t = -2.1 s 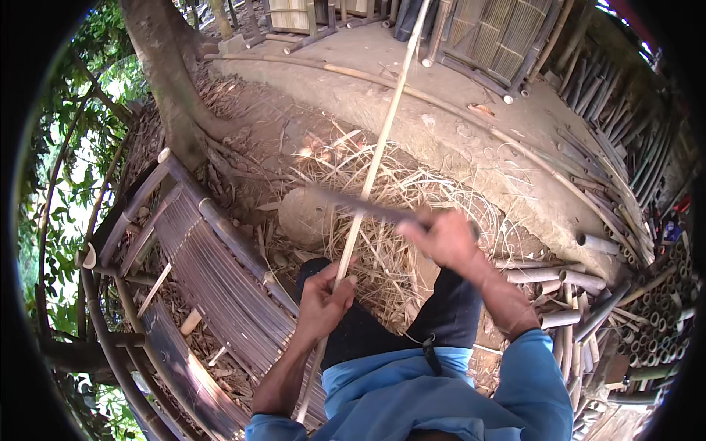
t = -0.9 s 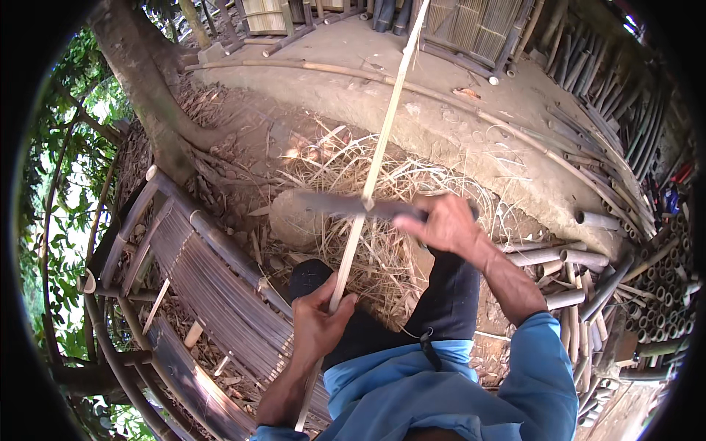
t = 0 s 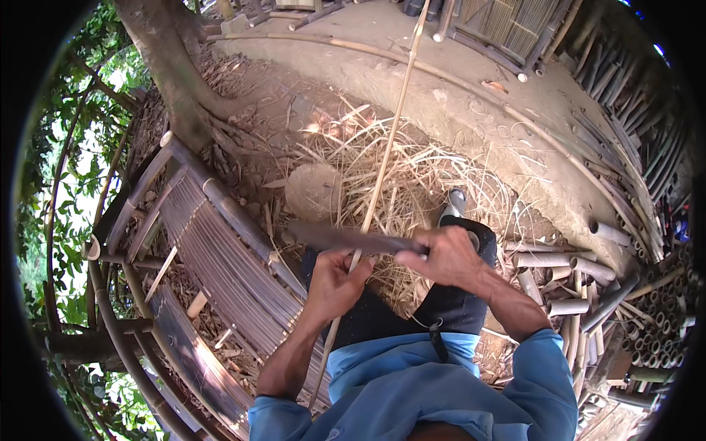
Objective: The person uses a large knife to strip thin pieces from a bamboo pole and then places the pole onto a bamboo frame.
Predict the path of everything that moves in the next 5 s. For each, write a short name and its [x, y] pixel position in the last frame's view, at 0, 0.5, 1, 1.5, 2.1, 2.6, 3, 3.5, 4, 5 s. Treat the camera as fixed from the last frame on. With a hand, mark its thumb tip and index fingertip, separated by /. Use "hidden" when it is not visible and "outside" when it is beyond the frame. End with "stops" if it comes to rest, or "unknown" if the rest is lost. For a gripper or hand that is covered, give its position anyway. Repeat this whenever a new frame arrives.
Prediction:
large knife with black handle: [381, 243] [487, 127] [410, 168] [407, 212] [427, 181] [484, 138] [402, 228] [406, 230] [516, 136] [415, 200]
long thin bamboo strip: [368, 215] [425, 222] [390, 194] [382, 199] [385, 207] [392, 226] [384, 216] [387, 212] [410, 240] [392, 216]
left hand: [371, 260]/[373, 228] [350, 349]/[353, 324] [374, 244]/[375, 228] [365, 257]/[369, 244] [335, 312]/[338, 301] [339, 316]/[336, 310] [374, 265]/[376, 245] [364, 284]/[366, 269] [333, 364]/[331, 350] [360, 300]/[364, 291]
right hand: [398, 259]/[421, 250] [486, 135]/[463, 153] [424, 191]/[426, 196] [414, 224]/[429, 229] [436, 193]/[448, 207] [492, 150]/[490, 163] [417, 231]/[427, 237] [413, 230]/[433, 235] [515, 143]/[518, 160] [430, 211]/[447, 213]

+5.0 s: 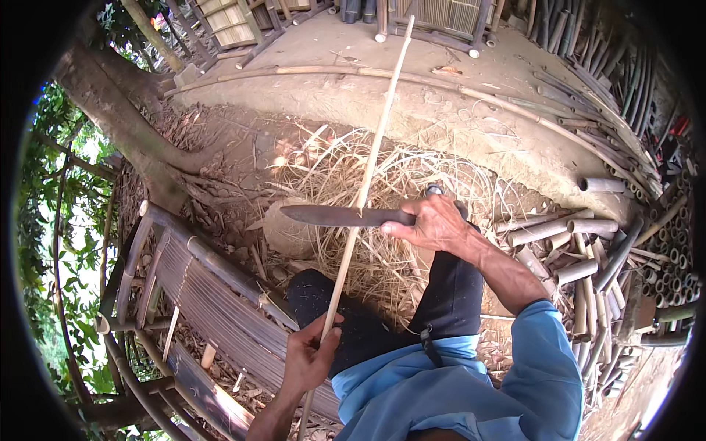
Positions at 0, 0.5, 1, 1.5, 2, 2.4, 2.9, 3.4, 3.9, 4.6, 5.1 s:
large knife with black handle: [373, 217] [474, 123] [359, 220] [390, 120] [367, 155] [328, 218] [330, 245] [319, 220] [295, 234] [299, 238] [315, 229]
long thin bamboo strip: [351, 240] [360, 266] [340, 247] [319, 283] [237, 345] [179, 333] [220, 289] [255, 253] [268, 258] [277, 259] [275, 259]
left hand: [336, 329]/[341, 318] [312, 389]/[318, 387] [334, 312]/[333, 302] [307, 419]/[301, 405] outside [143, 364]/[140, 330] [127, 384]/[152, 355] [182, 296]/[207, 280] [220, 280]/[237, 257] [212, 275]/[232, 258] [216, 259]/[235, 246]
right hand: [387, 227]/[411, 220] [463, 120]/[463, 138] [373, 244]/[395, 234] [393, 129]/[414, 151] [345, 167]/[345, 169] [310, 228]/[310, 230] [346, 261]/[341, 241] [335, 236]/[335, 223] [315, 245]/[322, 240] [319, 246]/[324, 242] [328, 239]/[335, 235]

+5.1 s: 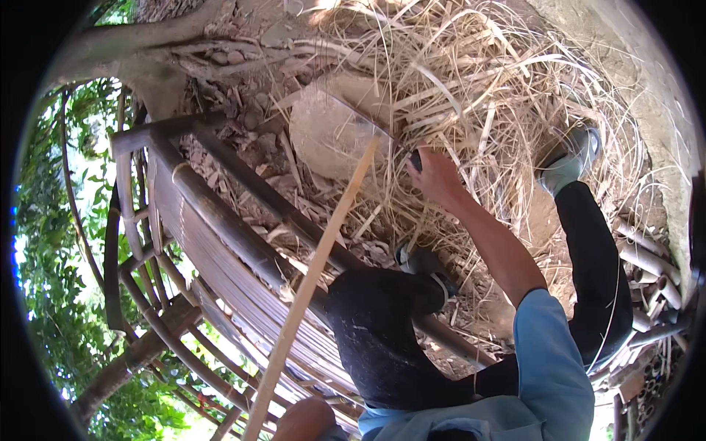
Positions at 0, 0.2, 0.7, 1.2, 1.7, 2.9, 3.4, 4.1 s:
large knife with black handle: [386, 132] [389, 161] [329, 216] [384, 140] [325, 205] [397, 124] [340, 178] [324, 223]
long thin bamboo strip: [296, 314] [271, 329] [279, 333] [285, 313] [277, 335] [291, 306] [274, 320] [285, 325]
right hand: [405, 158]/[418, 149] [398, 184]/[411, 181] [366, 239]/[382, 228] [400, 161]/[410, 154] [367, 230]/[381, 218] [420, 151]/[427, 143] [380, 204]/[389, 195] [373, 235]/[387, 225]

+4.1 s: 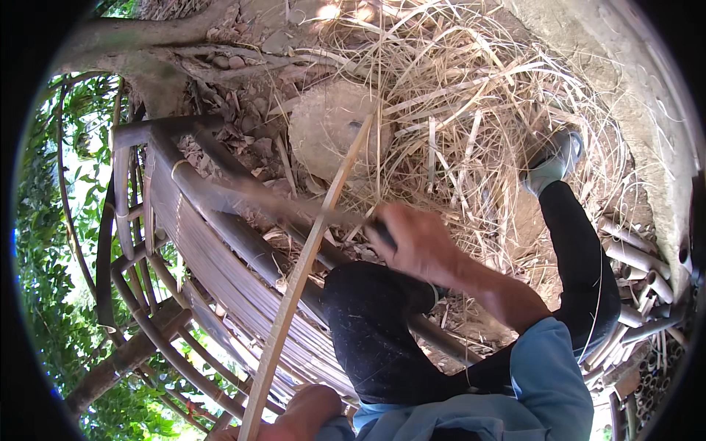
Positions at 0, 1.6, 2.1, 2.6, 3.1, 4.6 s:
large knife with black handle: [325, 214] [461, 165] [487, 187] [212, 280] [184, 275] [239, 318]
long thin bamboo strip: [287, 309] [135, 394] [222, 370] [237, 359] [275, 351] [276, 351]
right hand: [372, 226]/[385, 217] [471, 199]/[484, 202] [482, 215]/[493, 219] [258, 317]/[257, 293] [213, 299]/[216, 287] [269, 344]/[266, 322]

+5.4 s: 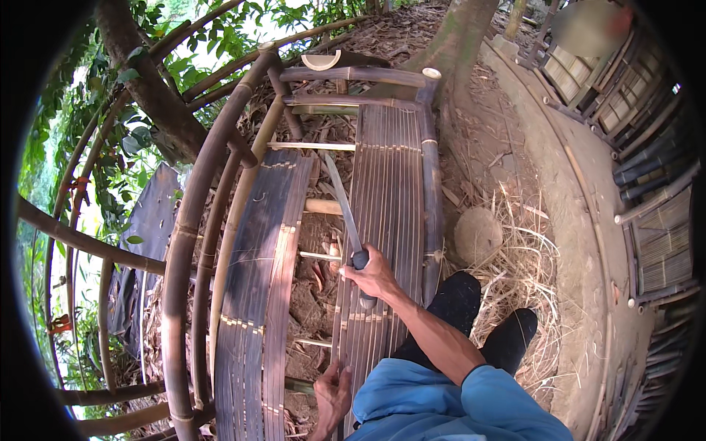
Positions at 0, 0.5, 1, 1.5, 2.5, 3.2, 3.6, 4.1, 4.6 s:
large knife with black handle: [351, 226] [392, 241] [463, 256] [515, 300] [577, 314] [537, 303] [492, 342] [489, 338] [534, 351]
long thin bamboo strip: [341, 281] [337, 284] [337, 303] [337, 303] hidden hidden hidden hidden hidden
long thin bamboo strip: hidden hidden [289, 301] [287, 298] [509, 309] [419, 256] [445, 278] [579, 325] [577, 376]
left hand: [349, 369]/[342, 360] [330, 337]/[326, 330] [303, 326]/[294, 325] [286, 326]/[281, 318] [484, 312]/[485, 301] [210, 203]/[256, 218] unknown
right hand: [344, 268]/[354, 255] [385, 272]/[391, 269] [448, 284]/[456, 281] [496, 316]/[499, 319] [555, 301]/[554, 304] [524, 320]/[529, 316] [484, 353]/[495, 339] [483, 347]/[494, 332] [524, 373]/[538, 358]

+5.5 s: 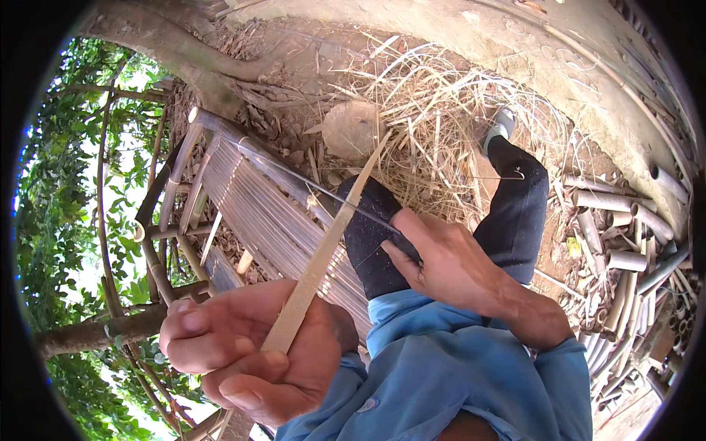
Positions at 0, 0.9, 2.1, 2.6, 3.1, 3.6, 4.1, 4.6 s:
large knife with black handle: [353, 207] [383, 167] [374, 151] [358, 138] [373, 139] [389, 138] [293, 155] [307, 172]
long thin bamboo strip: [303, 292] [327, 244] hidden [298, 176] [315, 179] [293, 188] [274, 150] [277, 159]
left hand: [227, 403]/[269, 371] [213, 382]/[264, 362] unknown
right hand: [393, 250]/[401, 233] [411, 190]/[412, 180] [397, 166]/[405, 160] [374, 163]/[382, 158] [391, 150]/[398, 150] [397, 151]/[401, 144] [349, 173]/[355, 160] [350, 190]/[351, 179]

